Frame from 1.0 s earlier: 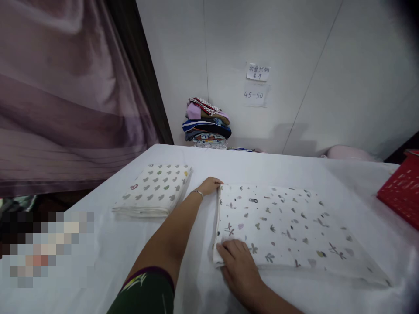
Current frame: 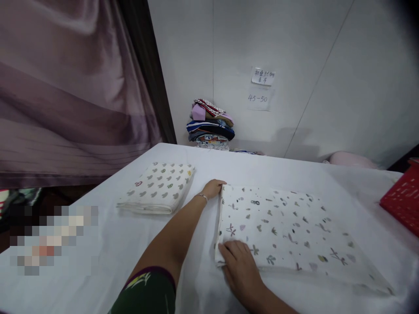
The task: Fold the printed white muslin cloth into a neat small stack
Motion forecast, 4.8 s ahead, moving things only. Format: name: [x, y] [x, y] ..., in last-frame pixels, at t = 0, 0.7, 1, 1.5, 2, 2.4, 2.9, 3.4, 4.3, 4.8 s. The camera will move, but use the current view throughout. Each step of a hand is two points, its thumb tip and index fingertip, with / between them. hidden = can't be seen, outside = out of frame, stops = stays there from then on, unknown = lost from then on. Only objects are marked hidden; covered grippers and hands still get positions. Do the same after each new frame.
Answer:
white muslin cloth with small mixed prints: [287, 227] [289, 228] [290, 230] [292, 238] [288, 236] [288, 232] [287, 232] [289, 233] [291, 232] [293, 236]
left hand: [221, 186]/[227, 185] [216, 194]/[218, 190] [217, 216]/[217, 218] [224, 217]/[229, 224] [223, 211]/[226, 221] [227, 213]/[225, 216] [221, 202]/[219, 204] [224, 204]/[221, 206] [225, 211]/[220, 211] [223, 211]/[221, 213]
right hand: [230, 265]/[217, 248] [228, 261]/[218, 249] [233, 257]/[224, 246] [239, 252]/[233, 239] [230, 265]/[219, 256] [228, 267]/[219, 258] [228, 267]/[218, 260] [229, 268]/[218, 260] stops

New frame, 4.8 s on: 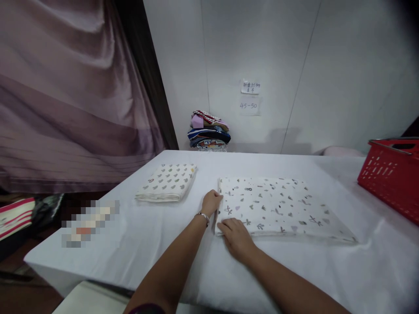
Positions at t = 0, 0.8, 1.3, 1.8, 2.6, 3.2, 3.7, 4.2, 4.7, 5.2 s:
white muslin cloth with small mixed prints: [276, 206] [277, 205] [276, 205] [276, 204] [274, 205] [275, 205] [275, 206] [269, 204] [260, 202] [253, 202]
left hand: [221, 196]/[219, 198] [220, 194]/[219, 197] [222, 196]/[219, 198] [224, 205]/[220, 207] [223, 196]/[219, 198] [222, 190]/[219, 192] [220, 189]/[218, 188] [222, 184]/[218, 175] [217, 178]/[215, 179] [207, 181]/[210, 173]
right hand: [227, 234]/[217, 227] [227, 234]/[217, 226] [227, 235]/[218, 226] [227, 235]/[218, 227] [227, 235]/[217, 227] [228, 234]/[217, 227] [227, 234]/[217, 226] [227, 233]/[217, 220] [225, 232]/[215, 213] [232, 226]/[228, 203]

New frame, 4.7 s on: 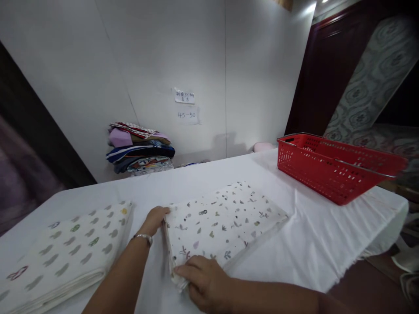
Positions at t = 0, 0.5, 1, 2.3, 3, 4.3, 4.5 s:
white muslin cloth with small mixed prints: [224, 220] [217, 224] [226, 220] [243, 216] [243, 211] [220, 212] [220, 212]
left hand: [168, 211]/[165, 213] [154, 223]/[157, 209] [182, 190]/[186, 187] [240, 182]/[236, 174] [220, 203]/[208, 195] [252, 258]/[243, 230] [246, 256]/[245, 231]
right hand: [195, 289]/[175, 272] [202, 275]/[189, 246] [239, 227]/[232, 213] [280, 213]/[273, 210] [265, 207]/[268, 213] [248, 185]/[249, 190] [240, 185]/[244, 189]

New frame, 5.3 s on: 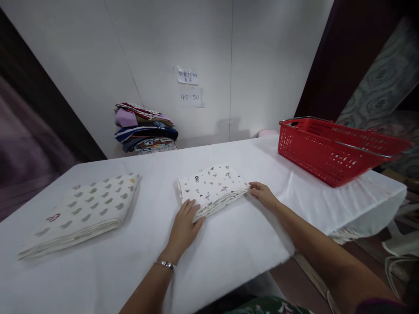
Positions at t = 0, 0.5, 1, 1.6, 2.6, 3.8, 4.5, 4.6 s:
left hand: [201, 218]/[201, 207] [200, 217]/[201, 208] [200, 217]/[201, 208] [201, 218]/[201, 209] [200, 219]/[202, 208] [202, 216]/[203, 208] [211, 210]/[215, 202] [210, 210]/[217, 200]
right hand: [249, 190]/[248, 185] [246, 190]/[244, 184] [246, 189]/[245, 183] [248, 188]/[244, 184] [250, 191]/[248, 192] [251, 189]/[246, 183] [238, 197]/[229, 193] [238, 197]/[229, 193]

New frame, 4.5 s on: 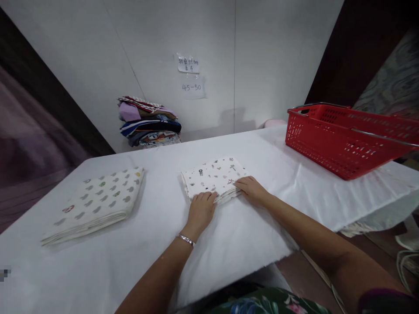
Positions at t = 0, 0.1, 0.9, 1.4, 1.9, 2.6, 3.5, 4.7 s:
left hand: [214, 203]/[218, 195] [213, 203]/[220, 193] [214, 204]/[222, 192] [210, 207]/[218, 198] [201, 214]/[209, 203] [181, 191]/[179, 184] [183, 181]/[188, 172] [181, 176]/[185, 171]
right hand: [241, 190]/[232, 186] [241, 190]/[232, 186] [242, 188]/[234, 185] [243, 190]/[235, 187] [243, 193]/[233, 187] [207, 212]/[199, 199] [200, 222]/[188, 209] [199, 217]/[187, 209]

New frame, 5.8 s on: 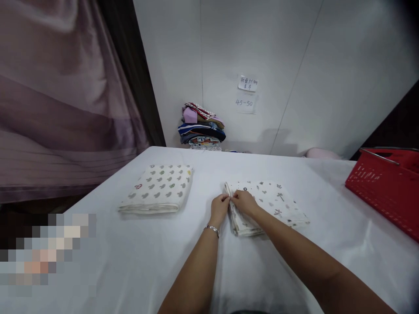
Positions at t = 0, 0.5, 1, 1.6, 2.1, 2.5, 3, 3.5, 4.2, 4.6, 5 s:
left hand: [229, 198]/[231, 197] [230, 198]/[232, 198] [231, 198]/[234, 198] [230, 192]/[231, 192] [230, 187]/[230, 187] [227, 183]/[228, 186] [227, 182]/[226, 185] [223, 181]/[224, 184] [229, 200]/[229, 200] [233, 200]/[233, 205] [234, 201]/[234, 206]
right hand: [233, 198]/[233, 200] [234, 198]/[233, 200] [233, 196]/[233, 199] [235, 195]/[236, 198] [241, 193]/[240, 195] [264, 189]/[263, 184] [269, 185]/[269, 181] [269, 184]/[270, 180] [235, 206]/[235, 205] [238, 205]/[237, 206] [238, 204]/[237, 207]

